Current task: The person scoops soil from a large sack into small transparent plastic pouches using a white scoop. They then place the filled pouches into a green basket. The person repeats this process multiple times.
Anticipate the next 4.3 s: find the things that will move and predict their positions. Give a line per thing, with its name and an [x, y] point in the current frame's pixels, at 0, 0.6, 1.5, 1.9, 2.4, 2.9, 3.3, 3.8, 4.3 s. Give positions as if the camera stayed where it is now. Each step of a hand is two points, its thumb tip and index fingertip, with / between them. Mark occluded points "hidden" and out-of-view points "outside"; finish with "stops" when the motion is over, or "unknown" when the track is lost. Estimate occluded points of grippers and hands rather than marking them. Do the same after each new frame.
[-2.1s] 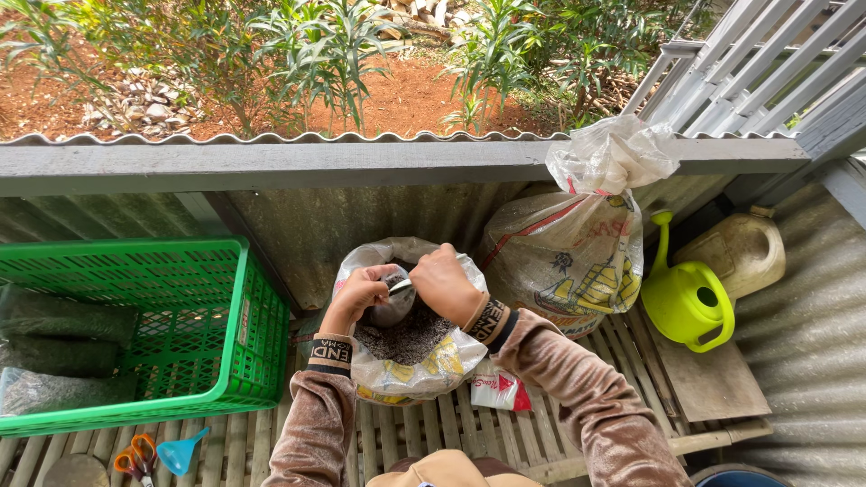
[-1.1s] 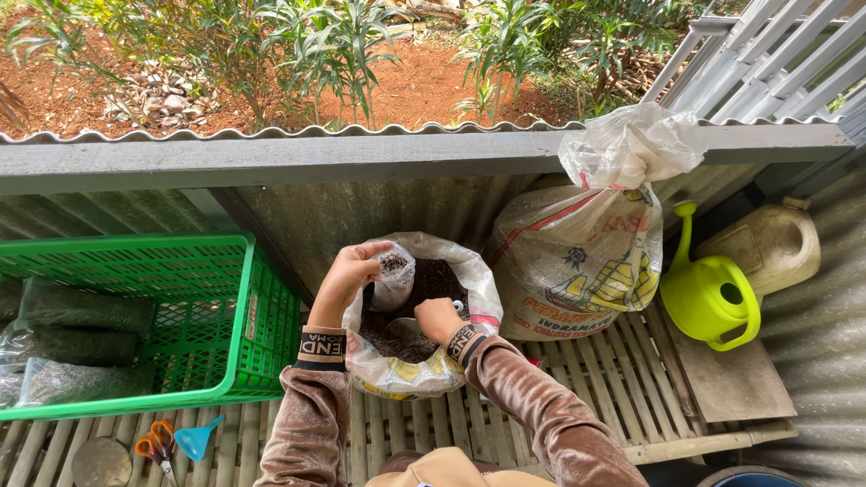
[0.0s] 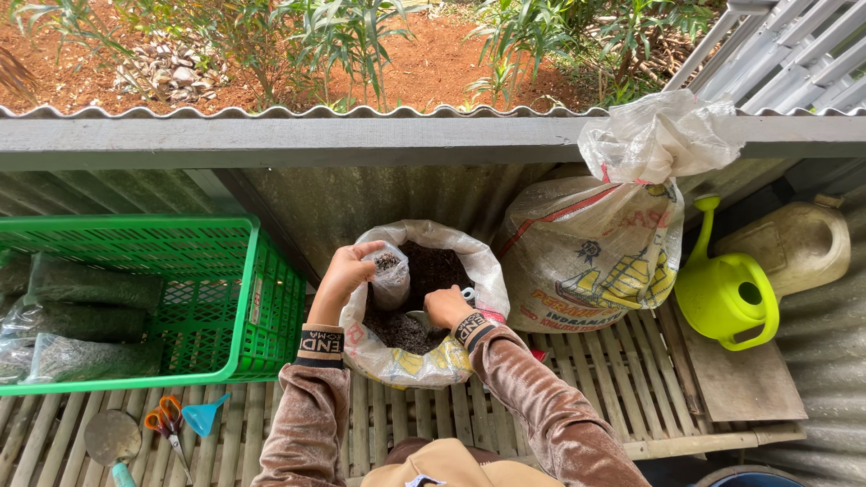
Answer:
white plastic scoop: [421, 321] [417, 333] [424, 262] [386, 259] [405, 245] [456, 272] [433, 306] stops
clear pouch of soil: [388, 277] [389, 281] [396, 286] [388, 290] [385, 281] [388, 287] [387, 284] [400, 290] [410, 286]
left hand: [371, 272]/[384, 245] [375, 278]/[387, 244] [394, 280]/[402, 247] [394, 274]/[402, 242] [371, 272]/[386, 249] [370, 281]/[385, 256] [368, 280]/[380, 252] [372, 266]/[377, 254] [391, 261]/[392, 259]
right hand: [435, 317]/[434, 315] [431, 324]/[417, 324] [444, 258]/[439, 259] [411, 262]/[414, 256] [420, 244]/[419, 246] [475, 272]/[476, 274] [407, 259]/[411, 262] [423, 248]/[428, 249] [427, 254]/[428, 254]

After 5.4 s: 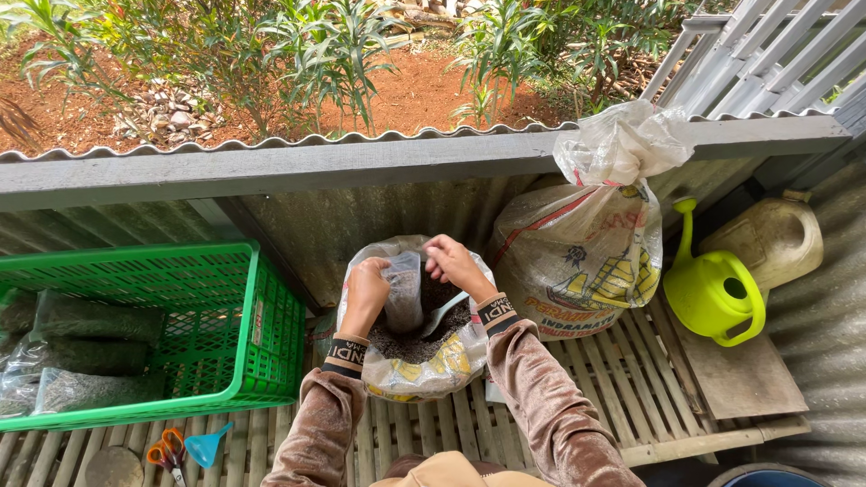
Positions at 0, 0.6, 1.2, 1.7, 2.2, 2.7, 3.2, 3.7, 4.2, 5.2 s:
white plastic scoop: [438, 315] [421, 287] [422, 334] [452, 313] [448, 274] [422, 275] [405, 261] [442, 260] [416, 327] [445, 274]
clear pouch of soil: [403, 294] [388, 269] [392, 271] [401, 288] [414, 301] [421, 295] [406, 293] [402, 290] [387, 284] [397, 296]
left hand: [378, 274]/[389, 262] [366, 256]/[378, 235] [371, 254]/[385, 230] [382, 279]/[396, 252] [403, 286]/[413, 261] [413, 287]/[417, 259] [397, 282]/[400, 255] [387, 284]/[391, 254] [369, 278]/[370, 245] [389, 284]/[394, 251]
right hand: [433, 257]/[431, 259] [431, 291]/[433, 294] [440, 330]/[436, 327] [485, 313]/[478, 306] [479, 271]/[475, 271] [442, 270]/[446, 269] [439, 269]/[441, 270] [475, 261]/[476, 259] [430, 325]/[433, 322] [486, 272]/[478, 268]

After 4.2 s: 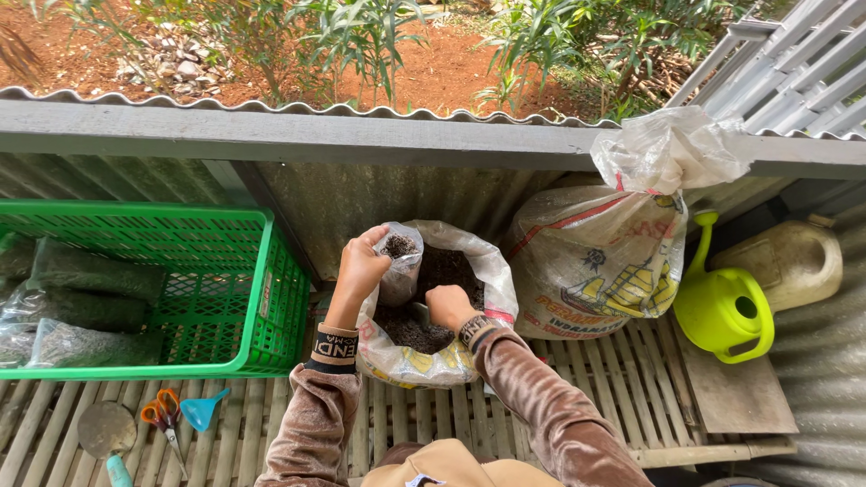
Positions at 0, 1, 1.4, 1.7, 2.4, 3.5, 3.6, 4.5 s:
white plastic scoop: [422, 313] [472, 267] [455, 266] [436, 269] [460, 322] stops
clear pouch of soil: [399, 266] [408, 279] [426, 285] [421, 287] [414, 285] [408, 301] [408, 300] [415, 299]
left hand: [382, 259]/[385, 225] [400, 267]/[409, 233] [421, 273]/[428, 244] [413, 270]/[418, 242] [406, 271]/[418, 247] [396, 274]/[406, 247] [395, 271]/[401, 249] [399, 291]/[385, 291]
right hand: [434, 311]/[438, 308] [505, 265]/[496, 260] [473, 251]/[476, 251] [455, 254]/[457, 257] [451, 278]/[440, 265] [410, 273]/[411, 266] [406, 274]/[406, 276] [435, 285]/[444, 284]

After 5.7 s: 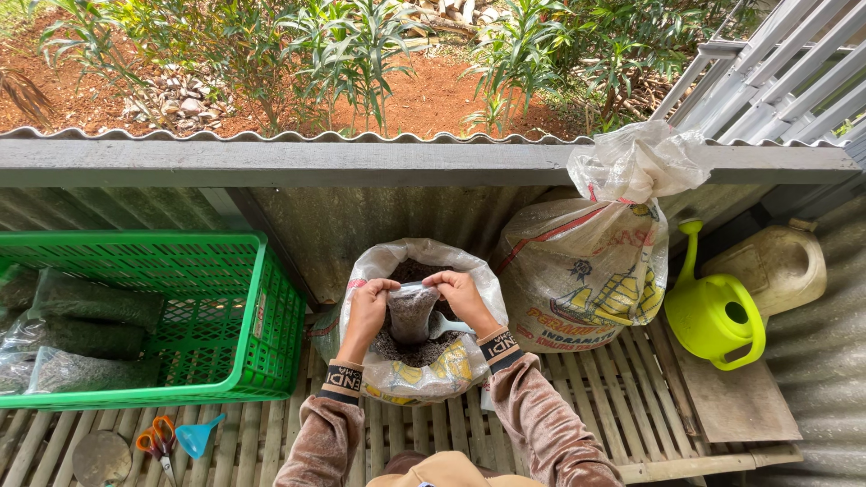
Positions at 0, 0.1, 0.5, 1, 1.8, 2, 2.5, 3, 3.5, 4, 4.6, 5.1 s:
clear pouch of soil: [410, 314] [411, 313] [411, 307] [410, 280] [419, 225] [417, 230] [398, 257] [408, 287] [403, 293] [406, 314] [323, 251] [65, 260]
left hand: [387, 288]/[396, 284] [392, 294]/[395, 286] [395, 286]/[389, 286] [392, 245]/[386, 255] [377, 178]/[376, 195] [373, 187]/[372, 203] [354, 219]/[356, 232] [379, 246]/[379, 256] [386, 262]/[386, 266] [393, 285]/[393, 285] [278, 212]/[287, 219] outside/[18, 225]
right hand: [437, 285]/[425, 282] [430, 295]/[424, 283] [429, 280]/[431, 279] [434, 245]/[430, 242] [413, 295]/[410, 294] [426, 303]/[426, 284] [441, 297]/[439, 297] [427, 250]/[420, 237] [425, 259]/[420, 259] [427, 261]/[425, 265] [333, 168]/[332, 173] [83, 157]/[83, 161]

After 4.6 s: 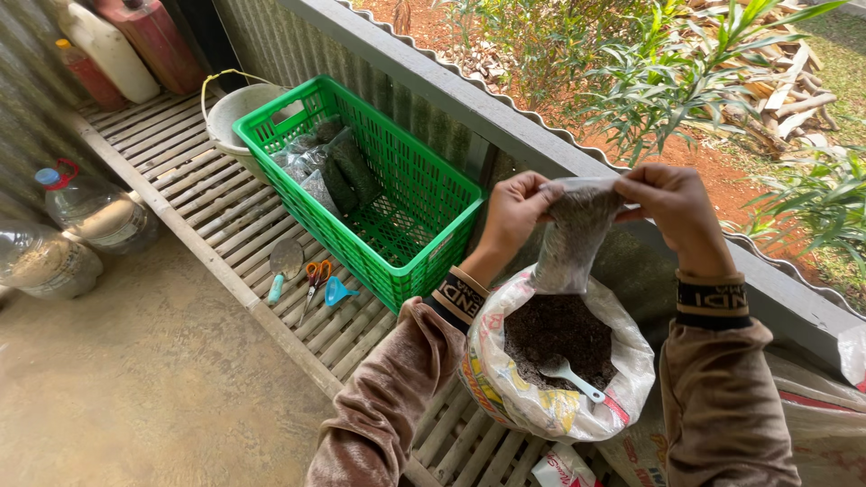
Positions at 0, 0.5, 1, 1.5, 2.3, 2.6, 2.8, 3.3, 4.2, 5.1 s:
clear pouch of soil: [575, 235] [456, 150] [396, 170] [373, 194] [352, 199] [350, 199] [351, 197] stops
left hand: [558, 185]/[557, 195] [415, 83]/[418, 93] [351, 122]/[355, 128] [339, 161]/[342, 164] [320, 176]/[318, 178] [333, 177]/[320, 186] [339, 177]/[329, 185] [339, 172]/[329, 180] [377, 157]/[366, 144] [565, 295]/[571, 270]
right hand: [623, 181]/[616, 184] [476, 73]/[472, 75] [382, 104]/[382, 109] [352, 135]/[354, 140] [338, 154]/[341, 155] [337, 153]/[340, 147] [343, 158]/[348, 149] [335, 163]/[345, 151] [375, 157]/[387, 139] [564, 296]/[590, 280]

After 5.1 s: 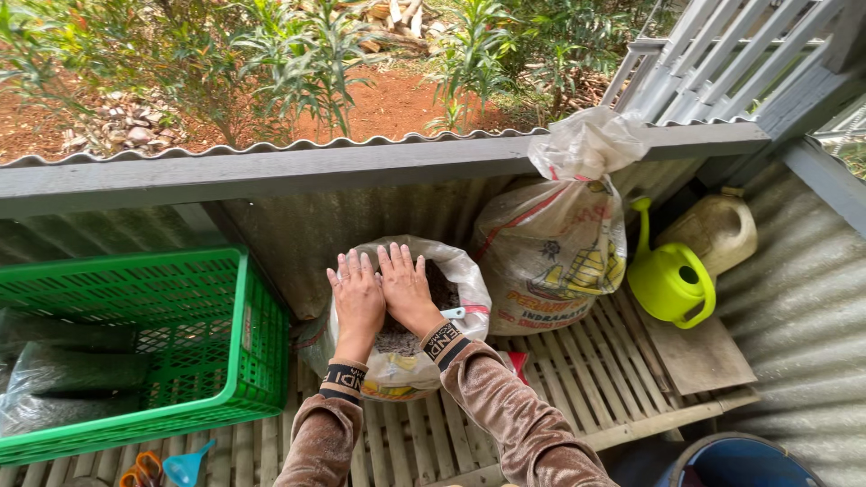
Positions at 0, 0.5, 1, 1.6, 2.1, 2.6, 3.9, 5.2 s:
red and white packet of pouches: [511, 364] [511, 364] [511, 364] [548, 376] [530, 371] [531, 370] [534, 369] [588, 386]
empty clear plastic pouch: hidden hidden hidden hidden hidden hidden [541, 377] [584, 337]
left hand: [377, 278]/[363, 255] [430, 308]/[421, 287] [514, 323]/[514, 299] [548, 381]/[556, 357] [533, 396]/[531, 368] [530, 397]/[533, 366] [543, 378]/[538, 357] [573, 289]/[580, 289]
right hand: [378, 278]/[383, 249] [444, 304]/[447, 283] [535, 321]/[530, 307] [566, 383]/[560, 373] [548, 386]/[544, 370] [546, 389]/[537, 384] [548, 376]/[548, 378] [633, 288]/[598, 278]

